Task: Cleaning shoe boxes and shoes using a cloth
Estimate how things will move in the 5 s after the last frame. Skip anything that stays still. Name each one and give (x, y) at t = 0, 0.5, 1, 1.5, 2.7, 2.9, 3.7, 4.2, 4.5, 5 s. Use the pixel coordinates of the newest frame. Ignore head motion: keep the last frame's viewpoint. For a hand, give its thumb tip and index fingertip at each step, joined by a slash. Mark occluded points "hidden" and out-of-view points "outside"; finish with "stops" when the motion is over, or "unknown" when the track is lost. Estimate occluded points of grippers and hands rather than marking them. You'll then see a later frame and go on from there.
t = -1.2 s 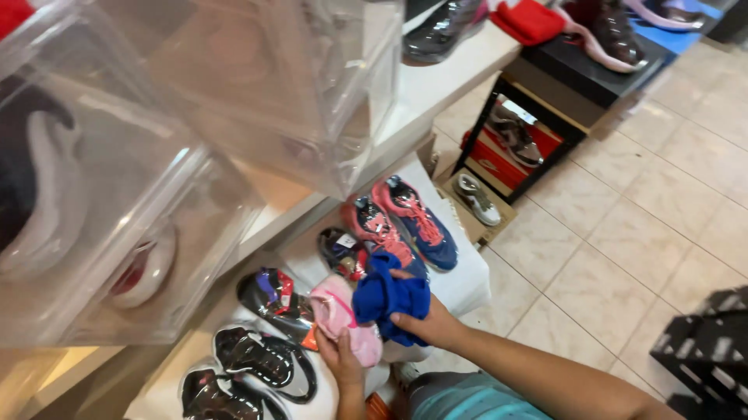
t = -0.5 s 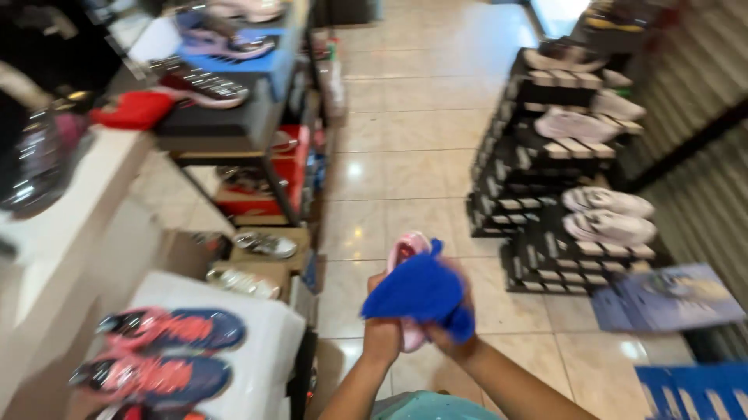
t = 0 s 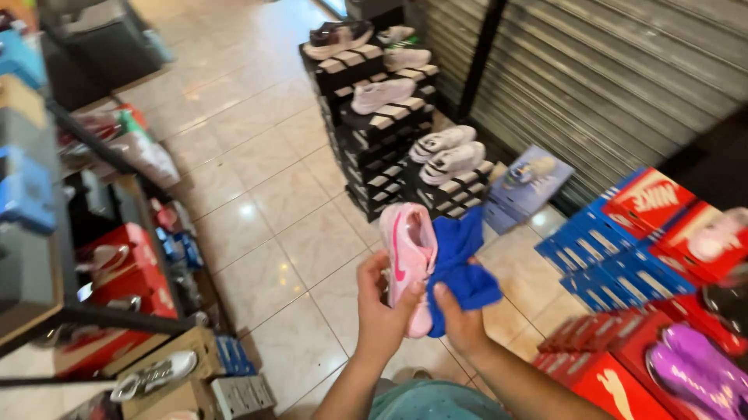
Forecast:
pink sneaker with bright pink swoosh: (408, 266) (409, 234) (433, 230) (436, 242) (441, 246) (446, 215) (415, 229) (476, 241) (537, 247) (616, 208)
blue cloth: (460, 274) (461, 261) (492, 194) (504, 231) (509, 276) (463, 293) (444, 297) (398, 289) (582, 247) (647, 235)
left hand: (412, 285)/(385, 250) (391, 236)/(404, 217) (417, 244)/(426, 212) (411, 246)/(426, 226) (418, 237)/(440, 224) (421, 232)/(440, 213) (390, 222)/(414, 207) (457, 246)/(475, 241) (542, 221)/(579, 234) (609, 201)/(612, 195)
right hand: (434, 298)/(447, 272) (426, 295)/(443, 267) (481, 212)/(494, 189) (492, 251)/(499, 238) (458, 288)/(488, 270) (454, 285)/(474, 272) (442, 316)/(448, 280) (431, 305)/(434, 287) (570, 260)/(584, 254) (618, 242)/(649, 232)

